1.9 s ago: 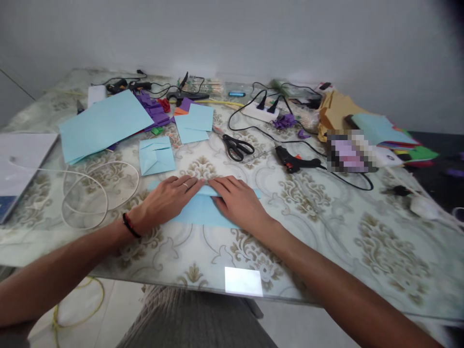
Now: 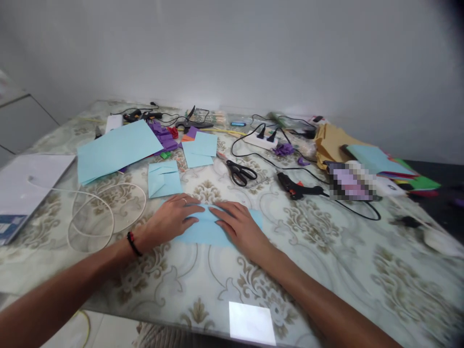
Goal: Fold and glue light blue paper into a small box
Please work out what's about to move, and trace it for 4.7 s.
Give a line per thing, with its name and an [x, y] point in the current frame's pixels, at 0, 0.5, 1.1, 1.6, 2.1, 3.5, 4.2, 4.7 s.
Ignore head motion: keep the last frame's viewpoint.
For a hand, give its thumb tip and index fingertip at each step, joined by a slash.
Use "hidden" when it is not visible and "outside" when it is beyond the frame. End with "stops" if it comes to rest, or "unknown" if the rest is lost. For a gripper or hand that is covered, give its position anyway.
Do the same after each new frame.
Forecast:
light blue paper sheet: [205, 225] [213, 224] [218, 222] [217, 223] [213, 222] [278, 130] [272, 103] [254, 157]
left hand: [195, 217]/[203, 210] [193, 213]/[205, 205] [204, 213]/[220, 208] [211, 213]/[224, 212] [216, 213]/[225, 203] [253, 154]/[246, 175] [242, 127]/[242, 159] [244, 141]/[251, 94]
right hand: [217, 220]/[209, 209] [237, 218]/[227, 209] [237, 218]/[230, 203] [242, 218]/[236, 204] [246, 211]/[239, 190] [264, 134]/[274, 109] [286, 125]/[310, 75] [273, 120]/[311, 49]

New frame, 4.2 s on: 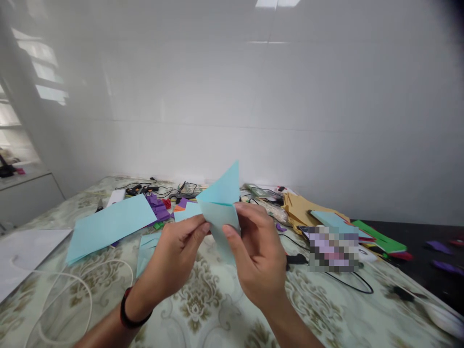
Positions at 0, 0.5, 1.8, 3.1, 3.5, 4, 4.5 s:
light blue paper sheet: [222, 213] [217, 244] [210, 211] [206, 237] [206, 228] [167, 201] [193, 209]
left hand: [209, 223]/[214, 242] [212, 231]/[213, 203] [202, 221]/[209, 201] [208, 214]/[216, 215] [203, 215]/[211, 221] [151, 181]/[158, 180] [191, 204]/[193, 209]
right hand: [230, 226]/[229, 209] [223, 223]/[230, 196] [212, 225]/[203, 209] [211, 219]/[213, 197] [206, 222]/[199, 217] [185, 237]/[183, 224] [204, 227]/[203, 211]

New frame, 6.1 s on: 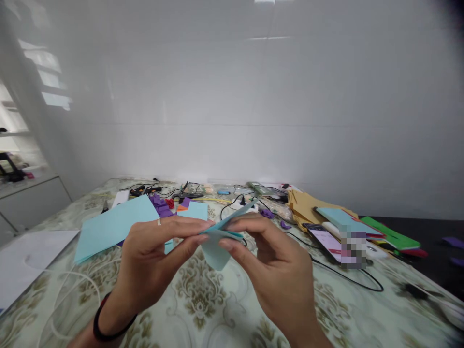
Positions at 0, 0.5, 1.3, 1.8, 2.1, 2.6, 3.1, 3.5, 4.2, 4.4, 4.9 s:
light blue paper sheet: [219, 239] [220, 245] [214, 266] [225, 268] [220, 278] [207, 259] [215, 234] [203, 211] [203, 235] [220, 271] [234, 289]
left hand: [205, 237]/[216, 236] [202, 231]/[208, 236] [203, 223]/[202, 228] [211, 248]/[220, 253] [212, 253]/[218, 260] [190, 228]/[193, 233] [209, 219]/[211, 201] [201, 215]/[191, 203] [200, 226]/[194, 202] [216, 268]/[223, 234] [220, 279]/[223, 239]
right hand: [220, 234]/[225, 235] [227, 246]/[230, 230] [224, 232]/[215, 220] [236, 253]/[231, 257] [231, 257]/[234, 267] [215, 255]/[212, 236] [222, 234]/[210, 211] [200, 240]/[184, 223] [239, 247]/[246, 210] [242, 272]/[249, 199] [237, 271]/[231, 223]

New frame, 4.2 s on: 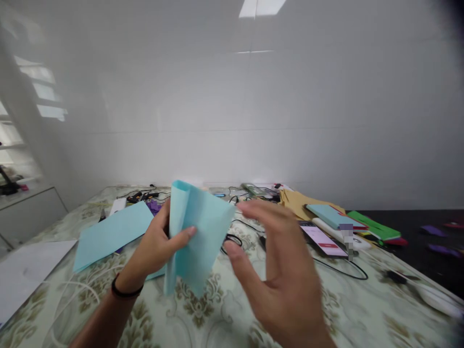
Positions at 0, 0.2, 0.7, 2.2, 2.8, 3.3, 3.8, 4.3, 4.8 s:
light blue paper sheet: [197, 235] [213, 266] [224, 279] [227, 253] [225, 252] [223, 256] [212, 265] [208, 241] [207, 248]
left hand: [194, 226]/[188, 206] [209, 264]/[214, 233] [213, 273]/[215, 238] [227, 253]/[206, 228] [207, 244]/[202, 231] [204, 245]/[209, 240] [196, 239]/[202, 244] [192, 243]/[208, 230] [192, 246]/[203, 222]
right hand: [225, 241]/[228, 209] [227, 261]/[231, 199] [224, 261]/[218, 221] [231, 243]/[233, 233] [226, 240]/[225, 239] [224, 246]/[225, 253] [237, 234]/[245, 236] [223, 238]/[217, 240] [212, 250]/[209, 245]

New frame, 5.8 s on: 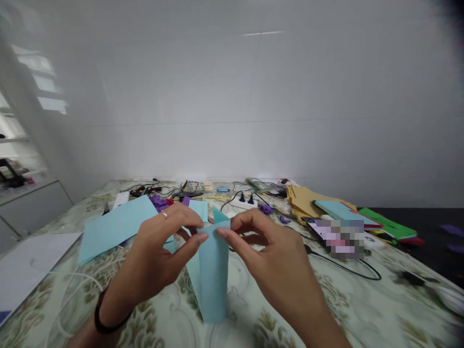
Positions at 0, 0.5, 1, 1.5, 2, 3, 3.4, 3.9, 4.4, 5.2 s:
light blue paper sheet: [212, 264] [209, 270] [217, 268] [219, 248] [221, 301] [229, 327] [226, 333] [221, 325] [220, 303] [222, 298]
left hand: [202, 233]/[203, 232] [194, 234]/[194, 220] [195, 242]/[202, 251] [183, 259]/[181, 260] outside/[193, 316] [212, 269]/[215, 228] [174, 292]/[179, 255] [218, 287]/[227, 269] [214, 278]/[234, 284] [221, 296]/[244, 296]
right hand: [219, 225]/[229, 232] [218, 236]/[215, 240] [219, 246]/[208, 247] [231, 284]/[212, 268] [252, 343]/[223, 325] [232, 277]/[230, 296] [262, 334]/[247, 291] [247, 305]/[235, 283] [259, 294]/[246, 274] [262, 293]/[250, 275]

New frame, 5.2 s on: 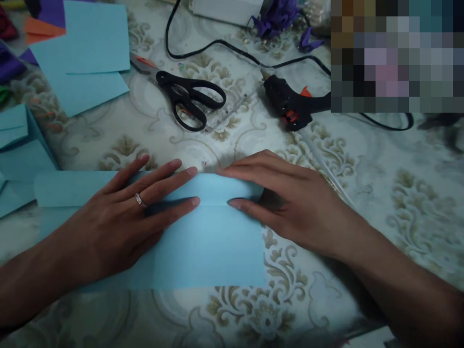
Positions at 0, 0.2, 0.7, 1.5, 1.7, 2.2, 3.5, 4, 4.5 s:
light blue paper sheet: [156, 232] [156, 231] [156, 231] [157, 231] [155, 232] [156, 232] [145, 232] [162, 231] [162, 235]
left hand: [161, 217]/[199, 208] [160, 216]/[199, 209] [160, 214]/[196, 210] [169, 223]/[198, 208] [166, 222]/[198, 210] [161, 222]/[199, 209] [163, 220]/[195, 208] [136, 217]/[169, 200] [128, 226]/[155, 206]
right hand: [232, 198]/[211, 174] [242, 195]/[221, 191] [246, 196]/[223, 184] [257, 194]/[230, 187] [255, 201]/[224, 198] [243, 217]/[204, 208] [280, 208]/[224, 205] [261, 209]/[206, 208] [252, 206]/[206, 212]

